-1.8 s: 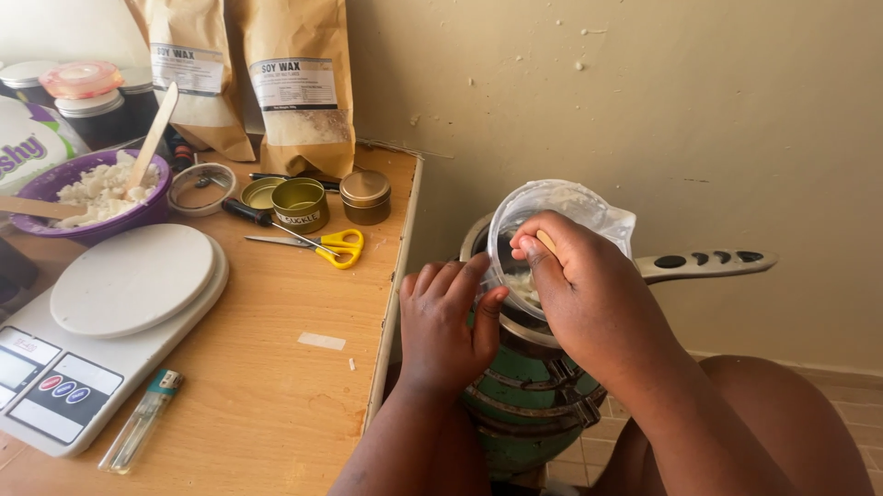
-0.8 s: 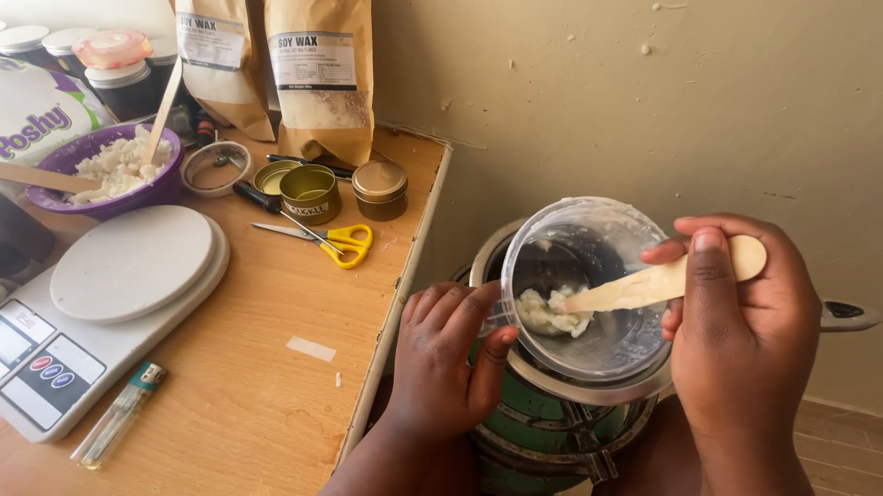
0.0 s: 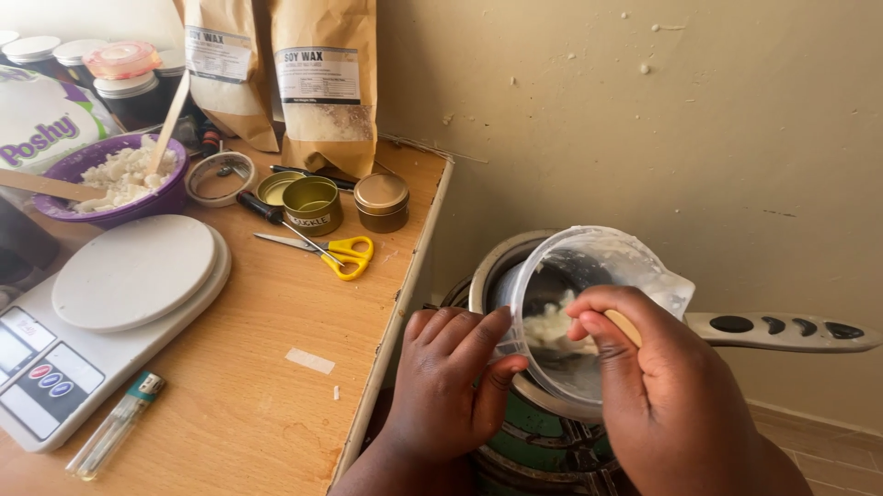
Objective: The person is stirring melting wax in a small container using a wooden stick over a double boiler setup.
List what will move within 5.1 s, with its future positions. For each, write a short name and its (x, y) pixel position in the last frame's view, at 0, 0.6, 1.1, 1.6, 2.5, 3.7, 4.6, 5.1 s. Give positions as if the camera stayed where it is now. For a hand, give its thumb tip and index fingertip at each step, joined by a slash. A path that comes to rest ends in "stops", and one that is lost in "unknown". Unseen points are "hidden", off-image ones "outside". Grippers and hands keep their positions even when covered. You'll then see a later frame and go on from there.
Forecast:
flat wooden stirring stick: (608, 322) (589, 317) (641, 333) (651, 307) (614, 324) (604, 344) (629, 312) (621, 346)
right hand: (597, 321)/(575, 313) (598, 325)/(569, 312) (694, 323)/(655, 312) (705, 322)/(677, 298) (661, 310)/(621, 310) (648, 325)/(609, 330) (669, 323)/(639, 315) (646, 326)/(618, 331)

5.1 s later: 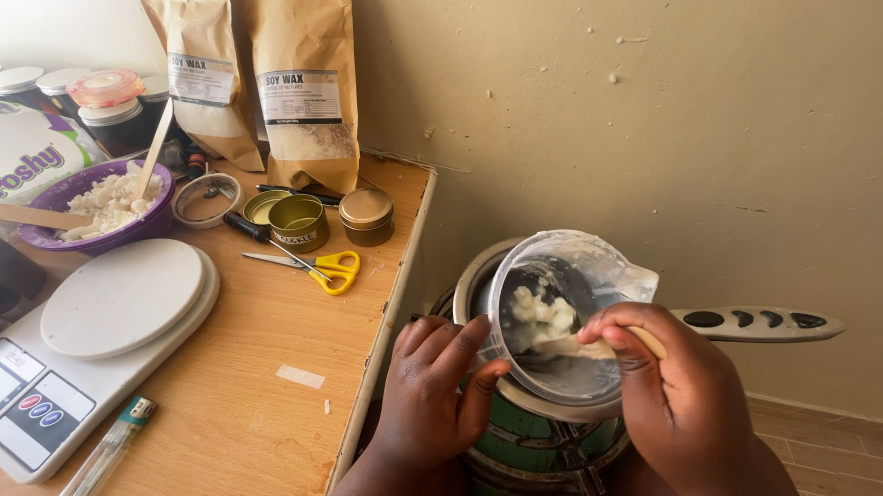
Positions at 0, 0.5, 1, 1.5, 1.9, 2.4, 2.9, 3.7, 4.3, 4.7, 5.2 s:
flat wooden stirring stick: (596, 347) (585, 320) (615, 324) (592, 339) (610, 337) (603, 310) (612, 335) (605, 331) (595, 315) (604, 344) (570, 304)
right hand: (617, 328)/(593, 334) (618, 320)/(590, 317) (635, 321)/(613, 310) (635, 320)/(596, 325) (635, 325)/(609, 327) (629, 323)/(600, 316) (635, 326)/(612, 325) (647, 313)/(616, 316) (621, 330)/(590, 321) (625, 329)/(599, 337) (613, 337)/(582, 331)

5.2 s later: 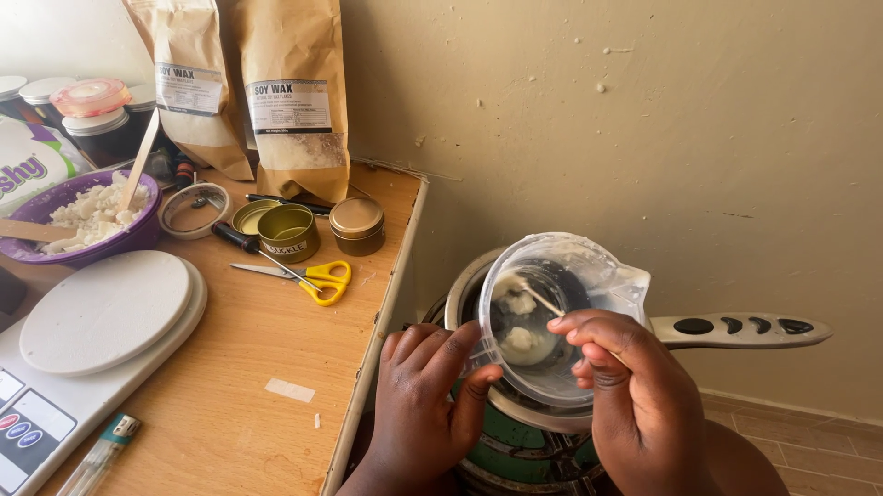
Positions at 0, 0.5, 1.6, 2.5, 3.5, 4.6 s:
flat wooden stirring stick: (560, 314) (597, 342) (602, 348) (628, 351) (569, 318) (591, 320)
right hand: (603, 347)/(573, 341) (628, 337)/(599, 342) (628, 335)/(600, 338) (676, 330)/(639, 332) (612, 350)/(580, 344) (649, 327)/(617, 329)

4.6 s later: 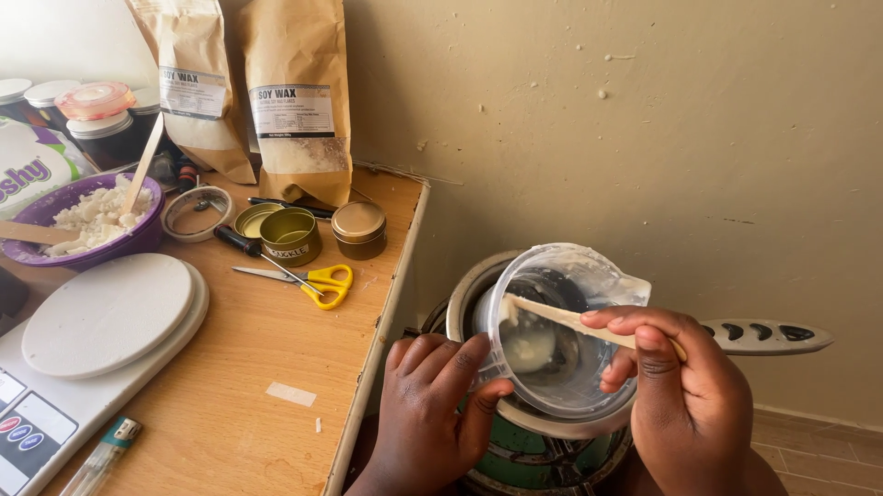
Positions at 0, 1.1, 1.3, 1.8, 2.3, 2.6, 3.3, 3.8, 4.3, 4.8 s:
flat wooden stirring stick: (593, 327) (581, 359) (578, 354) (575, 325) (571, 352) (578, 370) (570, 360) (589, 371) (631, 371) (626, 363)
right hand: (651, 333)/(618, 336) (626, 354)/(593, 368) (614, 357)/(590, 369) (626, 352)/(596, 344) (593, 358)/(575, 337) (605, 353)/(577, 348) (598, 359)/(565, 352) (618, 354)/(592, 356) (678, 364)/(652, 355) (662, 332)/(628, 338)

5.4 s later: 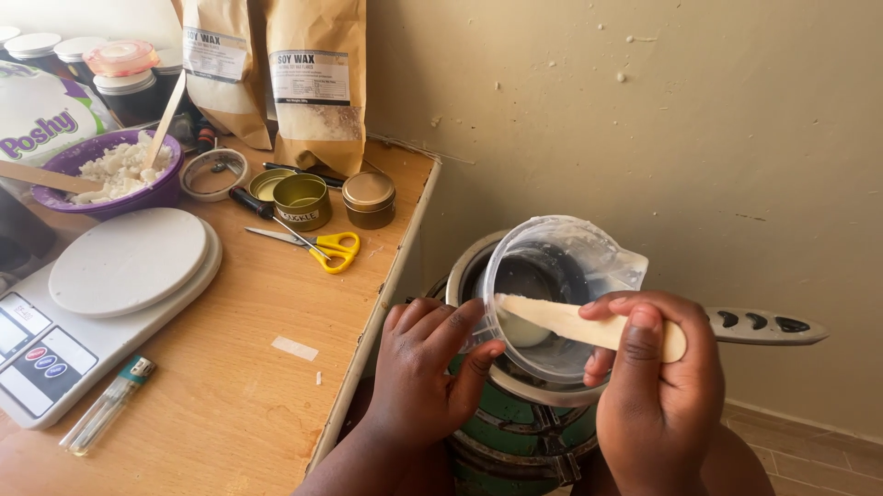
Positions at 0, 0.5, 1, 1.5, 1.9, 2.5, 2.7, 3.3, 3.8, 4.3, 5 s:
flat wooden stirring stick: (589, 325) (587, 325) (585, 331) (580, 293) (584, 334) (573, 303) (571, 314) (595, 306) (572, 300) (609, 327) (606, 323)
right hand: (648, 311)/(618, 314) (643, 297)/(612, 305) (604, 315)/(576, 321) (621, 297)/(594, 289) (612, 312)/(581, 323) (609, 309)/(578, 306) (612, 307)/(579, 309) (618, 314)/(596, 303) (615, 303)/(586, 290) (646, 302)/(615, 302) (645, 303)/(611, 310)

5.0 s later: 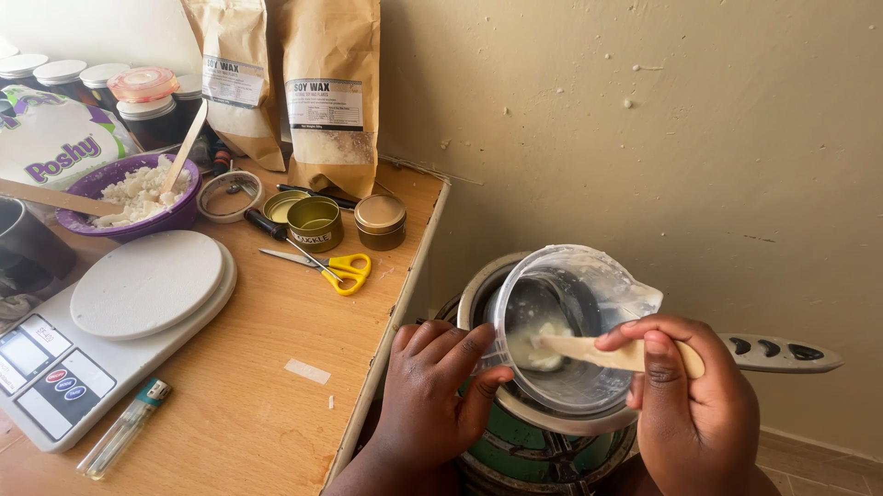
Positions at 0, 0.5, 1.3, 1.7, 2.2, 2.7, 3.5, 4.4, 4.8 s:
clear plastic measuring jug: (571, 329) (572, 327) (573, 333) (575, 334) (573, 333) (573, 333) (572, 335) (571, 327) (553, 315)
flat wooden stirring stick: (621, 354) (605, 336) (634, 364) (625, 362) (624, 348) (588, 331) (609, 351) (592, 356) (614, 345)
right hand: (659, 335)/(625, 340) (631, 349)/(604, 338) (679, 333)/(644, 344) (655, 343)/(624, 354) (649, 343)/(628, 354) (618, 359)/(585, 352) (627, 340)/(607, 341) (627, 337)/(592, 347) (645, 329)/(650, 288)

